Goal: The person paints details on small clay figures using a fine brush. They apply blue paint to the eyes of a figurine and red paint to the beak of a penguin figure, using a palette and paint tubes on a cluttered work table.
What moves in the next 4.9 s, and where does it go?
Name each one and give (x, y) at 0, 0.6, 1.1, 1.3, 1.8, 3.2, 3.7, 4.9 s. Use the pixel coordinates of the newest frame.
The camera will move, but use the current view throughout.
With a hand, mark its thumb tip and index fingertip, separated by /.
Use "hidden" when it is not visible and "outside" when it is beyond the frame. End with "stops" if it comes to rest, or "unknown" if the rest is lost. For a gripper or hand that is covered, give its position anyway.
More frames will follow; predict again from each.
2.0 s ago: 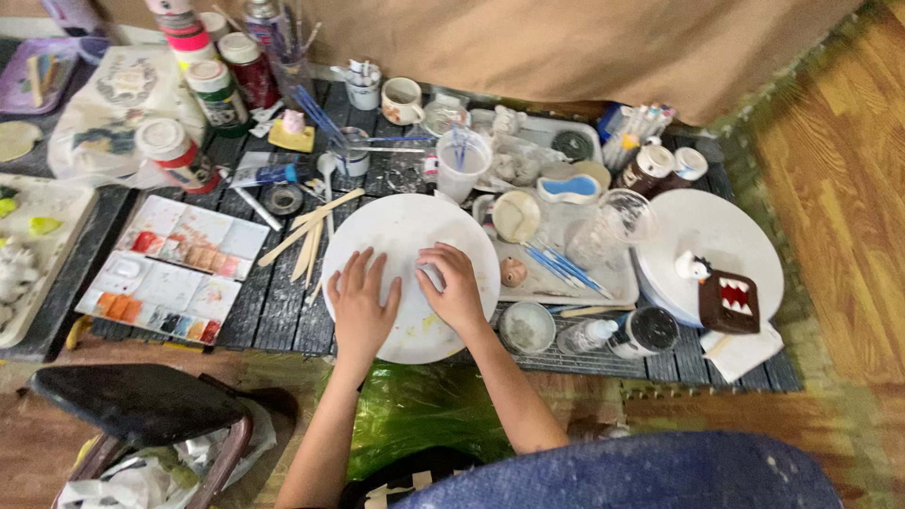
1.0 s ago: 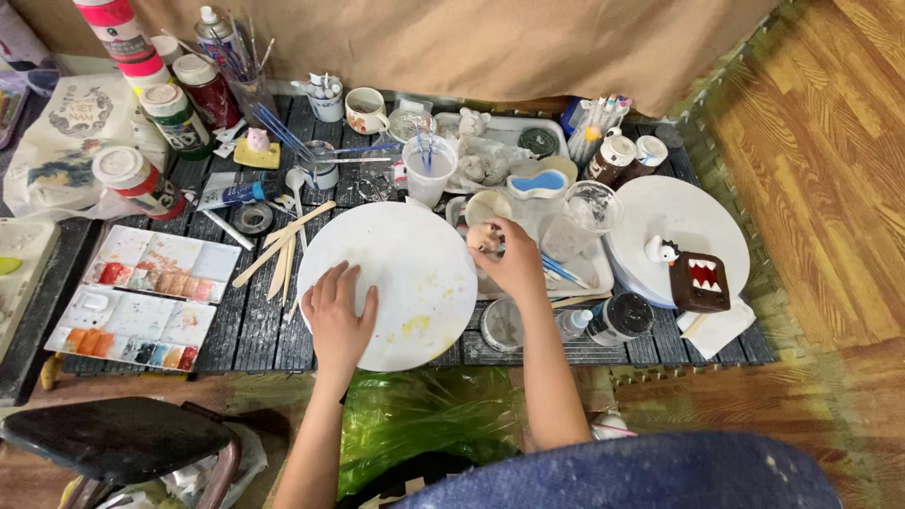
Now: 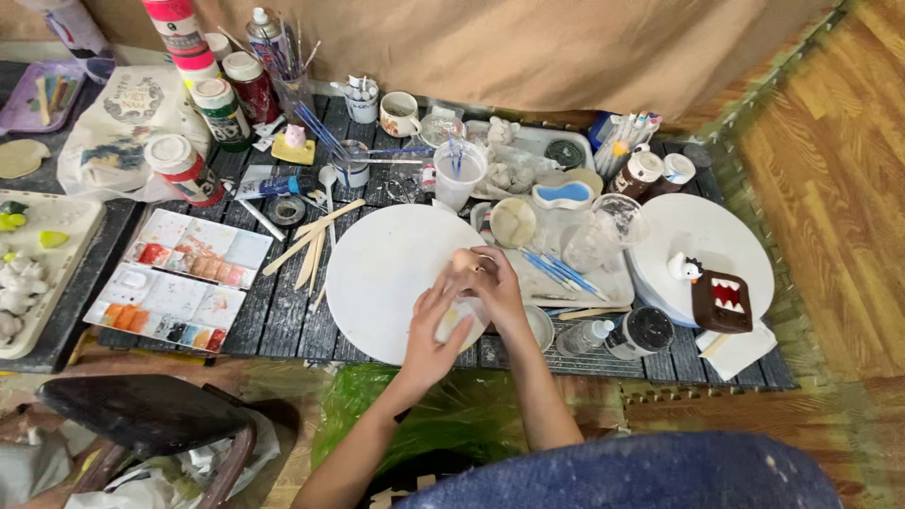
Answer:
peach clay head figurine: (468, 266) (478, 293) (469, 295) (467, 295) (445, 281) (438, 288) stops
black and white penguin figure: (684, 267) (684, 267) (684, 267) (684, 267) (684, 267) (684, 267) (693, 273) (387, 285)
small clear spray bottle: (584, 336) (584, 336) (584, 336) (584, 336) (643, 392) (549, 272) (543, 263) (521, 269)
left hand: (470, 320)/(460, 278) (469, 308)/(447, 264) (484, 327)/(460, 271) (484, 311)/(463, 257) (462, 300)/(451, 249) (550, 294)/(543, 258) (549, 281)/(534, 253) (393, 302)/(364, 254)
right hand: (467, 273)/(472, 251) (469, 309)/(484, 275) (479, 332)/(502, 279) (528, 321)/(553, 279) (616, 331)/(674, 343) (678, 313)/(710, 305) (680, 281)/(712, 257) (451, 310)/(468, 268)

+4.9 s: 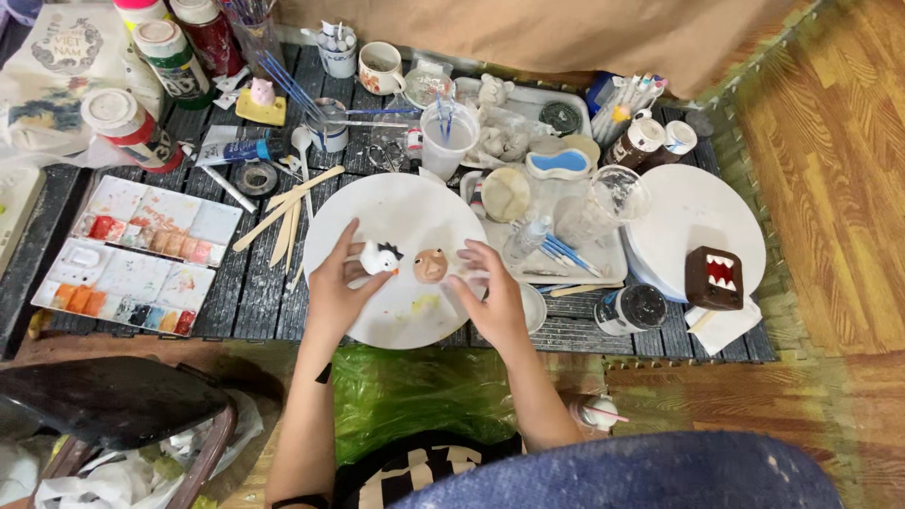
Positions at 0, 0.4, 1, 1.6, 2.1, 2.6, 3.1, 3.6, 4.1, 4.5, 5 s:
peach clay head figurine: (430, 264) (434, 267) (430, 267) (425, 269) (425, 269) (425, 269) (426, 281) stops
black and white penguin figure: (379, 257) (364, 261) (364, 266) (374, 276) stops
left hand: (386, 275)/(354, 223) (358, 264)/(381, 256) (380, 282)/(359, 246) (381, 294)/(368, 254) (477, 308)/(481, 253) (431, 294)/(406, 243) (419, 303)/(412, 269) (413, 304)/(411, 274) (411, 312)/(410, 278) (408, 311)/(409, 278) (405, 312)/(404, 266)
right hand: (446, 284)/(465, 241) (421, 288)/(450, 240) (419, 287)/(449, 241) (442, 274)/(457, 237) (466, 241)/(401, 219) (450, 266)/(456, 238) (434, 292)/(445, 259) (430, 300)/(446, 265) (423, 306)/(438, 272) (429, 302)/(439, 275) (437, 291)/(440, 267)

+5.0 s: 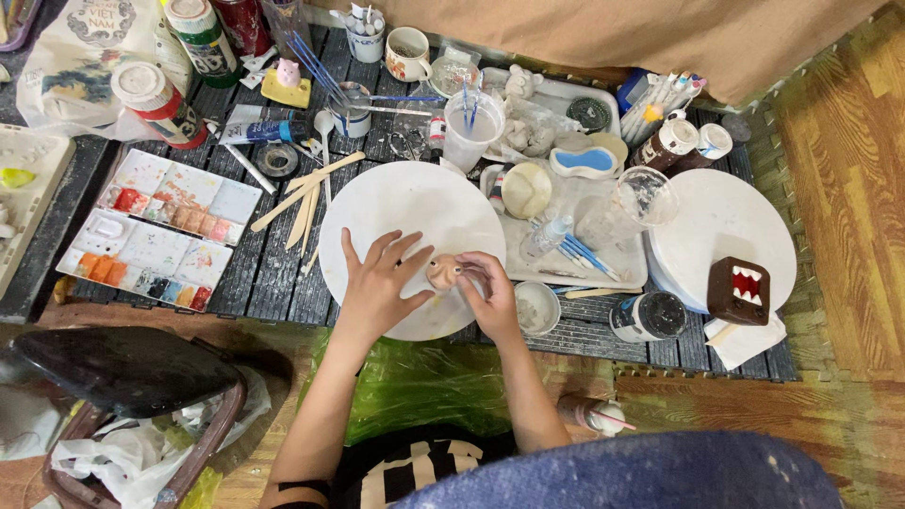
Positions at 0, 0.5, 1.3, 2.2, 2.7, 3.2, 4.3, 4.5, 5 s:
peach clay head figurine: (443, 271) (445, 260) (447, 253) stops
fine white-handled paintbrush: (392, 110) (392, 110) (392, 110) (392, 110) (365, 92) (344, 78) (370, 211) (384, 211) (456, 192)
white folding paint palette: (160, 229) (160, 229) (160, 229) (160, 229) (160, 229) (160, 229) (182, 227) (183, 233) (183, 203)
left hand: (427, 298)/(428, 252) (404, 301)/(367, 236) (405, 304)/(371, 249) (356, 267)/(352, 250) (353, 236)/(349, 231) (167, 285)/(134, 281) (173, 279)/(165, 291) (172, 276)/(156, 296) (187, 264)/(134, 270)
right hand: (459, 279)/(464, 255) (459, 267)/(465, 237) (450, 277)/(455, 224) (468, 176)/(470, 137) (349, 135)/(344, 132) (356, 77)/(361, 79) (395, 215)/(391, 209) (406, 215)/(402, 210) (492, 199)/(485, 197)

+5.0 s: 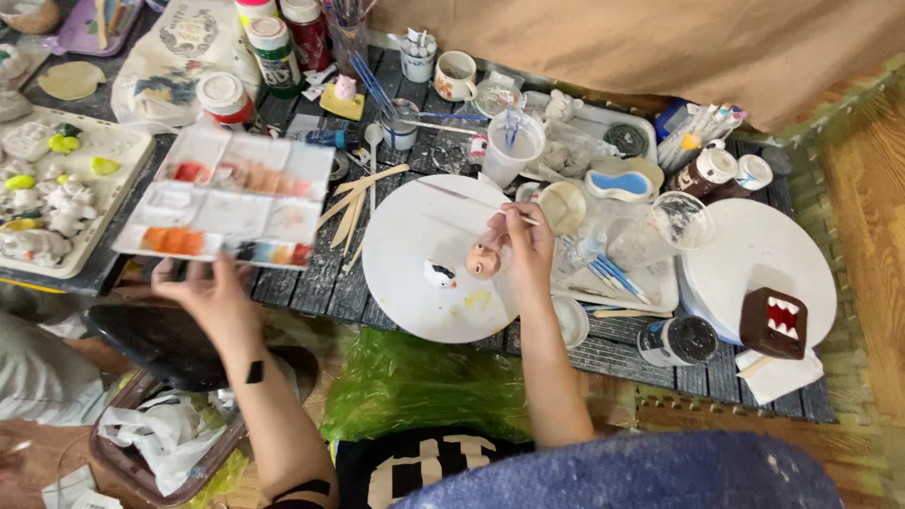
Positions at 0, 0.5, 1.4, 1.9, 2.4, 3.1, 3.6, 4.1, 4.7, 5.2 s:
fine white-handled paintbrush: (478, 202) (492, 236) (493, 239) (463, 178) (444, 185) (451, 183) (457, 181) (479, 177) (469, 189) (467, 190)
white folding paint palette: (226, 197) (368, 183) (399, 183) (402, 183) (397, 183) (405, 181) stops
left hand: (223, 253)/(176, 256) (378, 236)/(315, 218) (385, 242)/(335, 230) (388, 247)/(337, 216) stops
right hand: (513, 213)/(506, 210) (520, 255)/(516, 252) (510, 252)/(500, 241) (465, 175)/(467, 176) (440, 186)/(448, 184) (448, 186)/(452, 183) (455, 183)/(456, 184) (480, 175)/(480, 177) (468, 191)/(469, 194) (471, 190)/(471, 191)

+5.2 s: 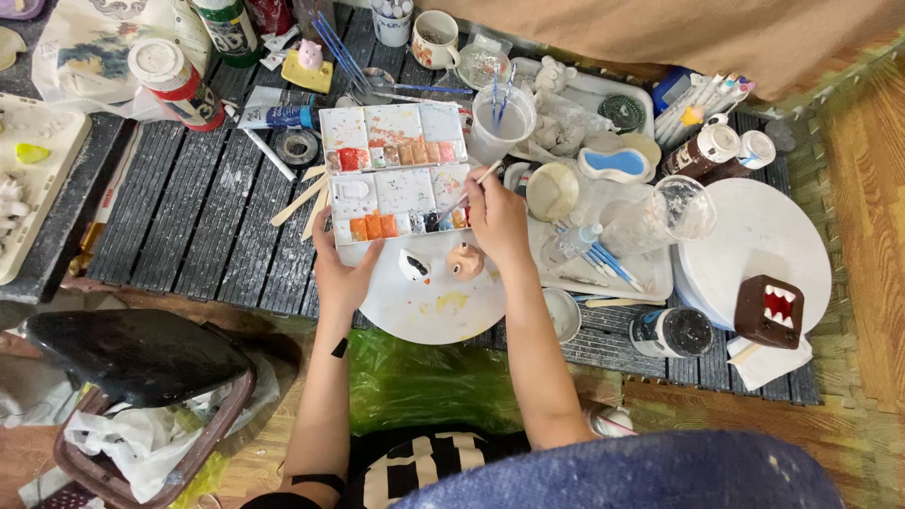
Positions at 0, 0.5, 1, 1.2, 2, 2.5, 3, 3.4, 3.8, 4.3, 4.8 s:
fine white-handled paintbrush: (470, 189) (471, 193) (481, 188) (494, 189) (528, 235) (536, 264) (544, 320) (539, 319) stops
left hand: (378, 243)/(327, 208) (380, 243)/(329, 207) (381, 243)/(330, 207) (382, 241)/(331, 205) (457, 294)/(436, 265) (477, 282)/(453, 261) (476, 289)/(448, 262) (478, 283)/(443, 270) stops
right hand: (471, 181)/(470, 181) (469, 188)/(470, 187) (479, 179)/(480, 182) (504, 177)/(495, 180) (550, 237)/(543, 232) (535, 259)/(526, 257) (514, 295)/(516, 292) (516, 301)/(516, 296) (512, 301)/(510, 296) stops

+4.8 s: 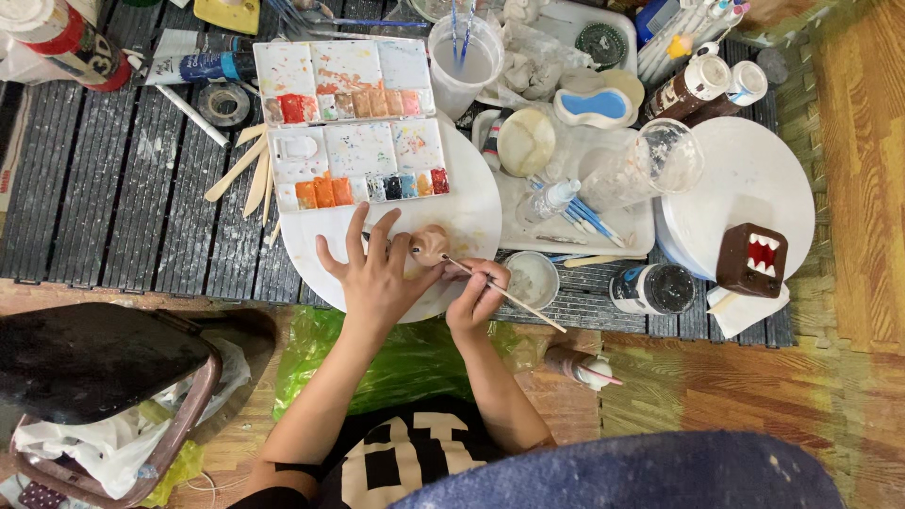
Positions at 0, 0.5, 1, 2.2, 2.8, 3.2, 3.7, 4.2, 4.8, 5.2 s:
fine white-handled paintbrush: (505, 293) (505, 293) (506, 294) (532, 291) (435, 290) (314, 239) (312, 209) (357, 157) (381, 156) (443, 170)
left hand: (437, 260)/(405, 249) (438, 258)/(406, 249) (440, 258)/(404, 247) (436, 264)/(408, 239) (408, 308)/(418, 309) (353, 275)/(366, 275) (319, 217)/(315, 200) (309, 167)/(308, 162) (332, 168)/(330, 148) (616, 283)/(644, 266)
right hand: (477, 273)/(477, 267) (481, 275)/(480, 268) (479, 275)/(479, 268) (510, 273)/(505, 271) (424, 256)/(411, 235) (424, 258)/(402, 228) (426, 316)/(428, 309) (465, 296)/(468, 289) (561, 276)/(567, 266) (801, 331)/(811, 332)

